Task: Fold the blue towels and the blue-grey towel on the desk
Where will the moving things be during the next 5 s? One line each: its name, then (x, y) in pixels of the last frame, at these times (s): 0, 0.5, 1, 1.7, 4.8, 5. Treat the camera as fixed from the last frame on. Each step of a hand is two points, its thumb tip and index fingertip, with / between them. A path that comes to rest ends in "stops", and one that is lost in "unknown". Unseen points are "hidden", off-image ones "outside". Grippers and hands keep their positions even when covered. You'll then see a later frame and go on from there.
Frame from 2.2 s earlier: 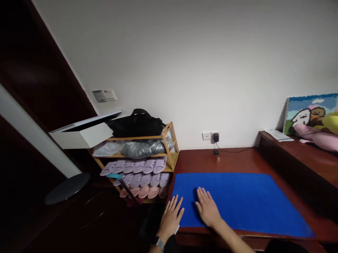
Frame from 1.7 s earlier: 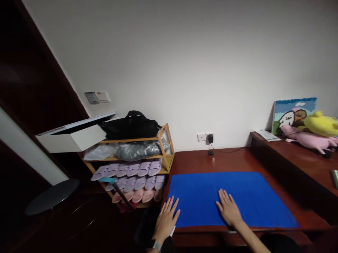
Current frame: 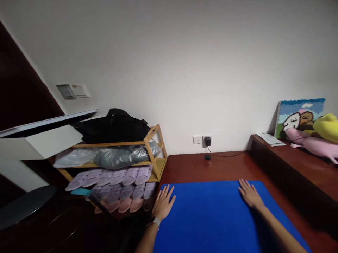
blue towel: (217, 216) (217, 216) (217, 216) (217, 216) (180, 219) (177, 221)
right hand: (239, 189)/(239, 181) (246, 185)/(244, 176) (189, 199)/(190, 188) (259, 189)/(258, 181) (162, 191)/(161, 191) (161, 186)/(162, 186)

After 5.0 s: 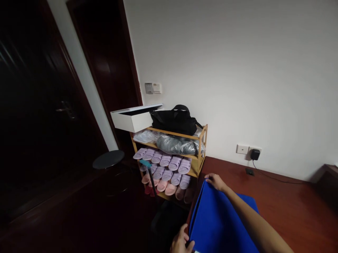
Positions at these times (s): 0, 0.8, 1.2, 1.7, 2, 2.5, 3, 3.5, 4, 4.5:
blue towel: (219, 219) (247, 209) (290, 252) outside (262, 222) (243, 219) (245, 225) (247, 229) stops
right hand: (204, 179)/(204, 180) (301, 185)/(286, 179) outside outside (291, 182)/(285, 181) (254, 236)/(255, 222) (269, 226)/(268, 213) (272, 226)/(270, 214) (266, 210)/(268, 202) (268, 212)/(269, 203)

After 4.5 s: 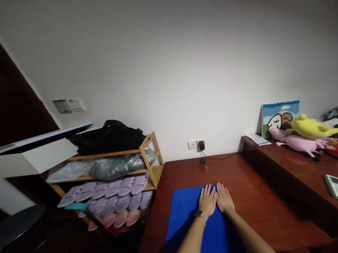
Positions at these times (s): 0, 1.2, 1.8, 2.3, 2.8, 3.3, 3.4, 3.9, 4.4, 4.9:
left hand: (216, 194)/(214, 187) (195, 192)/(192, 184) (194, 194)/(190, 186) (182, 195)/(178, 188) (193, 193)/(190, 183) (202, 196)/(197, 188) (191, 196)/(186, 189) (182, 198)/(177, 191) (207, 200)/(204, 189) (189, 209)/(184, 199)

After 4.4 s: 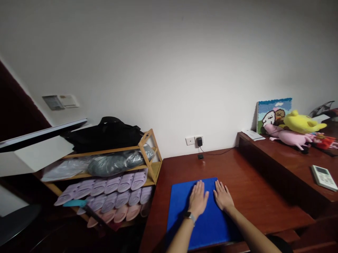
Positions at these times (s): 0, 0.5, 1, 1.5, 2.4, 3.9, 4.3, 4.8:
left hand: (205, 193)/(202, 183) (188, 202)/(182, 193) (181, 205)/(174, 196) (210, 203)/(207, 192) (181, 212)/(176, 201) (178, 223)/(173, 210) (178, 221)/(174, 208) (219, 222)/(214, 207)
right hand: (215, 192)/(215, 183) (215, 191)/(216, 183) (217, 199)/(218, 189) (218, 201)/(218, 191) (219, 205)/(220, 194) (222, 219)/(222, 205) (221, 221)/(223, 207) (222, 221)/(222, 208)

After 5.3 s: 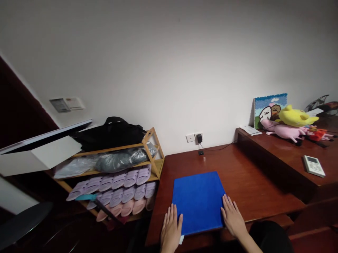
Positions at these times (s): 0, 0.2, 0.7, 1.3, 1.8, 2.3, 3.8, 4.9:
left hand: (179, 217)/(175, 204) (179, 217)/(176, 205) (201, 204)/(197, 193) (184, 211)/(179, 201) (179, 214)/(174, 202) (191, 201)/(187, 192) (181, 197)/(176, 188) (186, 182)/(182, 177)
right hand: (222, 208)/(222, 197) (222, 211)/(222, 200) (222, 212)/(222, 200) (222, 212)/(222, 201) (219, 196)/(219, 187) (218, 195)/(219, 186) (212, 180)/(213, 174) (213, 180)/(214, 173)

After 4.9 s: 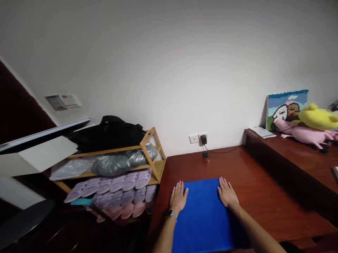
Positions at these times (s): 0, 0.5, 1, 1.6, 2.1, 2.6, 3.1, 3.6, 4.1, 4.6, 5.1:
left hand: (188, 188)/(184, 181) (192, 188)/(188, 180) (204, 193)/(200, 184) (185, 198)/(181, 189) (186, 197)/(181, 188) (208, 199)/(206, 187) (190, 204)/(184, 194) (188, 205)/(182, 195) (188, 204)/(182, 194) (219, 205)/(214, 193) (183, 210)/(178, 199)
right hand: (218, 187)/(220, 179) (218, 187)/(219, 178) (219, 187)/(219, 178) (219, 187)/(220, 179) (221, 195)/(222, 185) (220, 194)/(221, 185) (221, 194)/(221, 185) (222, 198)/(223, 188) (223, 204)/(224, 193) stops

